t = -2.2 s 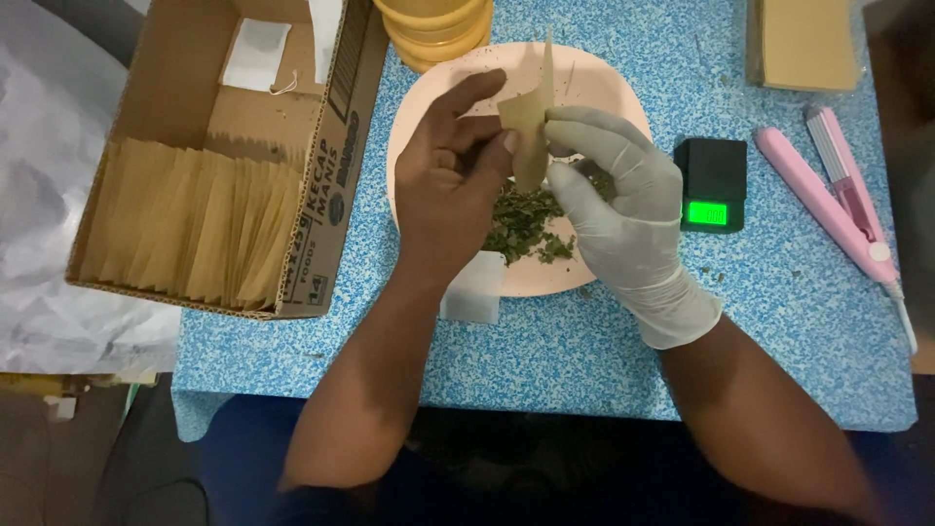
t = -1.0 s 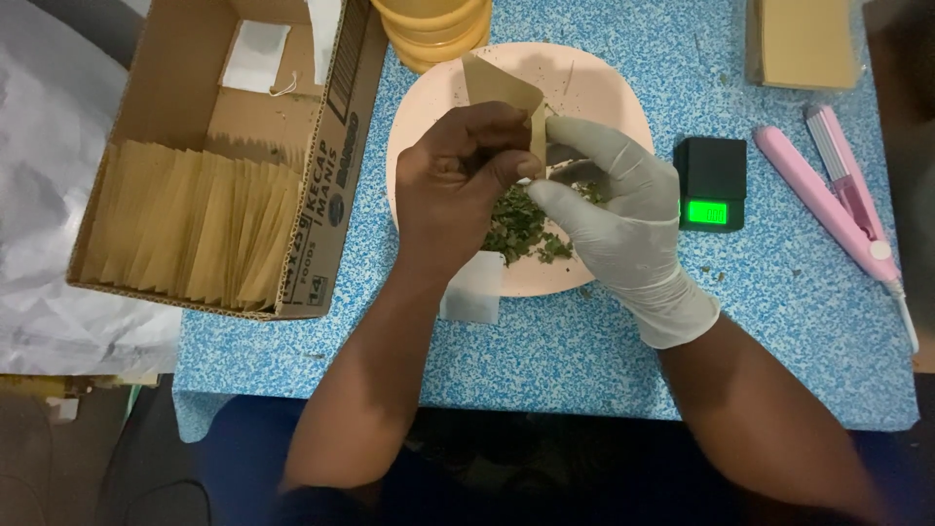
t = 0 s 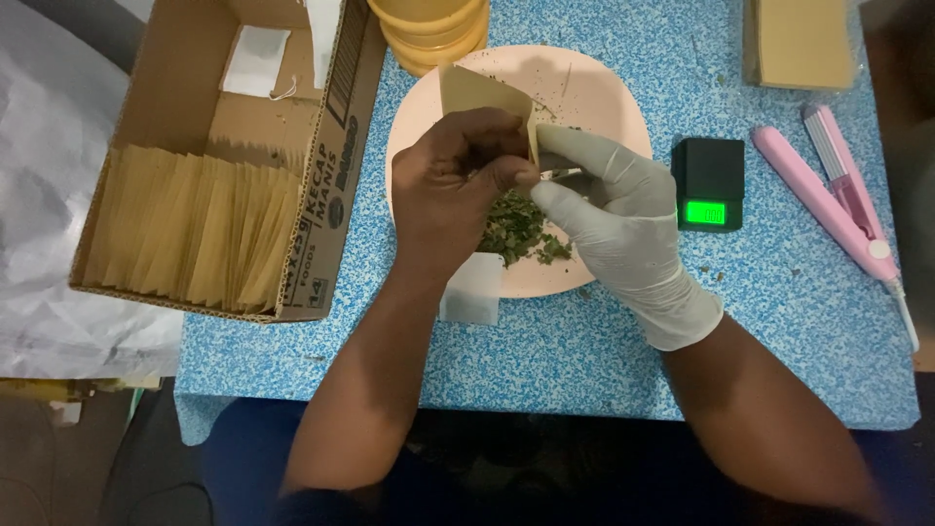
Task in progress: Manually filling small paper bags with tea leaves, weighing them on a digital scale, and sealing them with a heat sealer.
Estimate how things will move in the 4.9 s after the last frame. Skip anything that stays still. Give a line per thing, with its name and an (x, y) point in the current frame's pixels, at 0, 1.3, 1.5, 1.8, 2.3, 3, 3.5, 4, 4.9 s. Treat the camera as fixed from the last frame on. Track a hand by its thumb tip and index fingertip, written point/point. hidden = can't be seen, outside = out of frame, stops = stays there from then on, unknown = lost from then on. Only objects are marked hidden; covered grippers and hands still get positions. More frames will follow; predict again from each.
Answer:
brown paper pouch: (494, 99) (515, 141) (506, 137) (519, 126) (537, 122) (533, 142) (527, 145) (526, 161) (509, 171)
left hand: (530, 164)/(510, 122) (513, 164)/(488, 123) (511, 151)/(491, 81) (520, 146)/(508, 109) (506, 134)/(486, 86) (513, 132)/(509, 132) (480, 138)/(495, 137) (463, 145)/(501, 113) (516, 225)/(553, 111)
right hand: (539, 187)/(535, 131) (560, 160)/(540, 155) (564, 173)/(535, 162) (545, 150)/(542, 136) (594, 138)/(597, 120) (562, 157)/(567, 147) (552, 168)/(561, 164) (536, 168)/(545, 143) (527, 194)/(537, 196)

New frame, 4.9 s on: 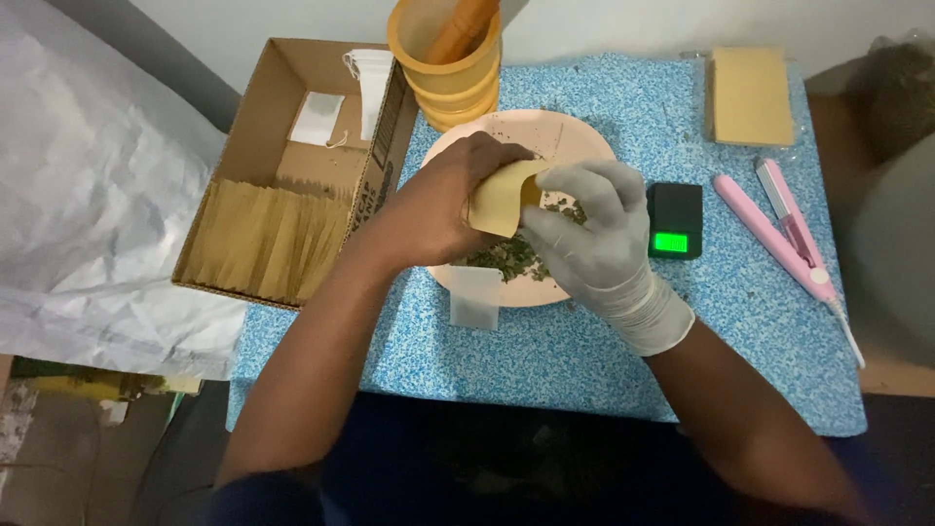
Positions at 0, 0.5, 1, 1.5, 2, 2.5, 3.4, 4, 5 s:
brown paper pouch: (501, 197) (510, 218) (518, 217) (498, 223) (488, 235) (490, 247) (468, 250) (438, 232) (452, 226)
white drawstring tea bag: (473, 297) (473, 297) (473, 297) (473, 297) (473, 297) (473, 297) (473, 297) (473, 297) (534, 240)
left hand: (507, 237)/(533, 156) (498, 256)/(545, 183) (524, 262)/(558, 199) (491, 258)/(534, 195) (475, 266)/(511, 195) (498, 278)/(517, 244) (472, 283)/(498, 224) (447, 263)/(461, 198) (463, 256)/(460, 183)
right hand: (513, 213)/(520, 215) (513, 220)/(537, 226) (526, 227)/(552, 234) (521, 229)/(517, 229) (524, 259)/(496, 234) (508, 245)/(482, 247) (484, 268)/(504, 269) (514, 237)/(500, 215) (560, 222)/(564, 217)

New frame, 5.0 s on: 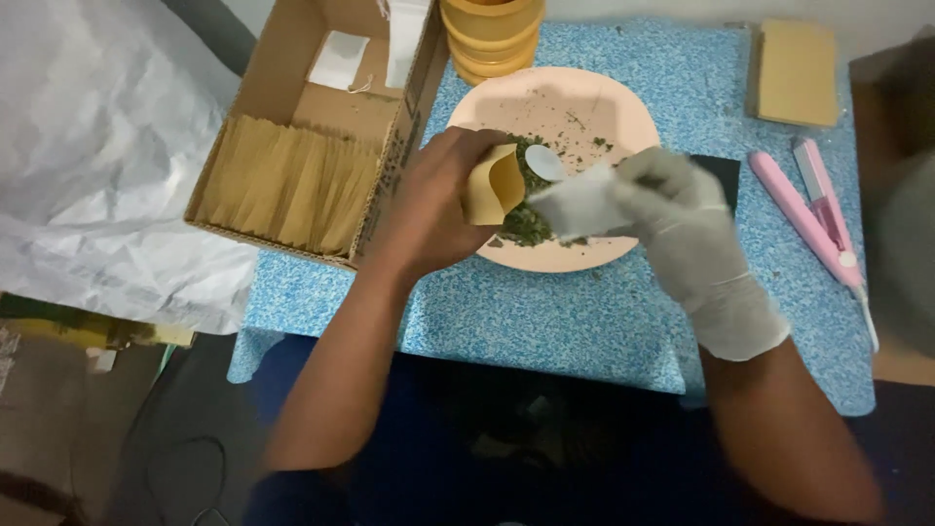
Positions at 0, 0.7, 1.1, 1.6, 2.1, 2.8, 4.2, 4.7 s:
brown paper pouch: (492, 184) (542, 178) (548, 181) (550, 179) (554, 181) (563, 185) (556, 216) (571, 228)
white drawstring tea bag: (579, 205) (620, 168) (622, 162) (615, 161) (605, 171) (602, 181) (601, 227) (597, 245)
left hand: (500, 217)/(507, 139) (545, 188)/(539, 125) (558, 219)/(546, 128) (558, 221)/(546, 127) (556, 215)/(550, 127) (555, 219)/(568, 130) (561, 251)/(606, 182) (581, 262)/(625, 224)
right hand: (607, 188)/(611, 183) (669, 143)/(664, 153) (668, 140)/(663, 150) (657, 146)/(657, 153) (619, 166)/(635, 162) (593, 167)/(617, 167) (601, 221)/(597, 220) (594, 229)/(603, 231)

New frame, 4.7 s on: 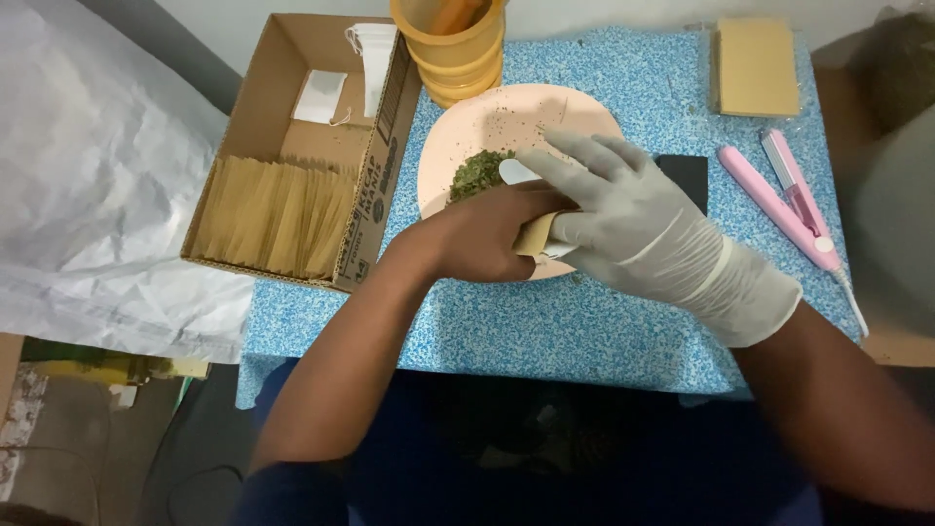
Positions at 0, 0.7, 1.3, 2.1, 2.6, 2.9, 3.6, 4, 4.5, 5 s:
brown paper pouch: (533, 234) (531, 215) (530, 219) (522, 224) (520, 226) (520, 232) (520, 222) (524, 228) (512, 244) (518, 236)
left hand: (544, 265)/(585, 226) (492, 238)/(526, 178) (485, 231)/(528, 186) (470, 239)/(526, 185) (470, 239)/(528, 185) (475, 240)/(533, 192) (490, 233)/(536, 197) (511, 249)/(537, 191) (532, 273)/(566, 215) (535, 268)/(557, 203)
right hand: (555, 233)/(564, 234) (584, 202)/(602, 220) (548, 210)/(535, 193) (532, 250)/(562, 245) (525, 247)/(555, 240) (538, 240)/(532, 228) (524, 230)/(546, 225) (529, 232)/(554, 235) (512, 240)/(539, 241) (531, 247)/(543, 246)

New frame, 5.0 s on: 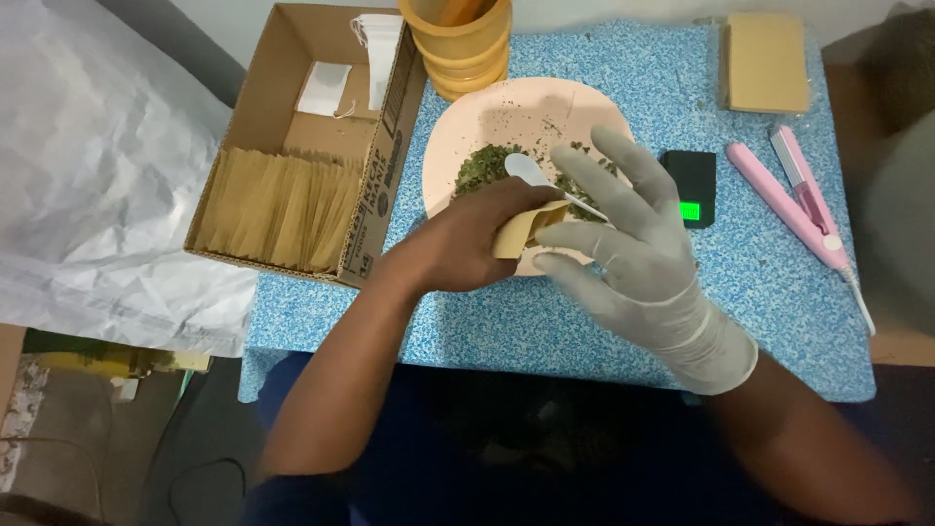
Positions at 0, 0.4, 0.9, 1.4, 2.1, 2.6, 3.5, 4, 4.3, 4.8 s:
brown paper pouch: (523, 231) (518, 240) (513, 242) (514, 244) (517, 247) (517, 247) (533, 252) (561, 230) (568, 239) (571, 237)
left hand: (539, 263)/(562, 198) (520, 269)/(566, 203) (513, 270)/(572, 210) (513, 274)/(573, 209) (519, 276)/(578, 216) (521, 274)/(576, 213) (526, 252)/(541, 204) (570, 223)/(557, 206) (569, 221)/(562, 216) (554, 207)/(558, 226)
right hand: (537, 242)/(548, 241) (548, 222)/(558, 223) (586, 220)/(543, 240) (592, 216)/(549, 229) (573, 227)/(563, 250) (589, 222)/(559, 243) (575, 220)/(552, 217) (589, 214)/(625, 151) (594, 219)/(631, 156) (608, 209)/(637, 164)

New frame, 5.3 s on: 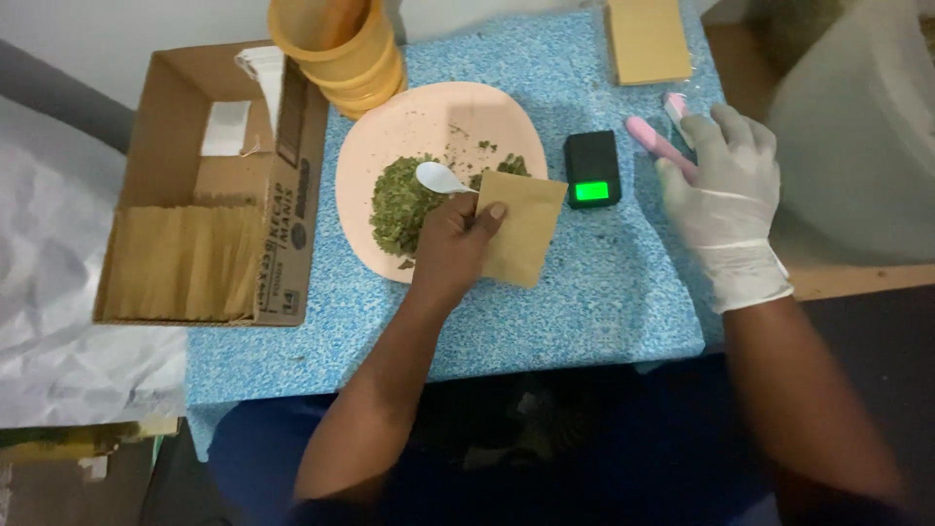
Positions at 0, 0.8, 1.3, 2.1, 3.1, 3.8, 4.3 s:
brown paper pouch: (519, 228) (569, 219) (576, 226) (579, 232) (573, 228) (548, 228) (542, 229)
pink heat sealer: (671, 143) (666, 142) (631, 193) (622, 200) (612, 201) (589, 208) (582, 205)
left hand: (499, 206)/(480, 233) (543, 199)/(545, 210) (554, 201)/(555, 213) (564, 204)/(565, 213) (555, 214)/(559, 207) (532, 233)/(522, 213) (509, 234)/(505, 210)
right hand: (676, 163)/(682, 110) (680, 169)/(689, 116) (616, 218)/(635, 165) (616, 215)/(627, 177) (613, 213)/(628, 181) (589, 227)/(606, 188) (583, 223)/(599, 183)

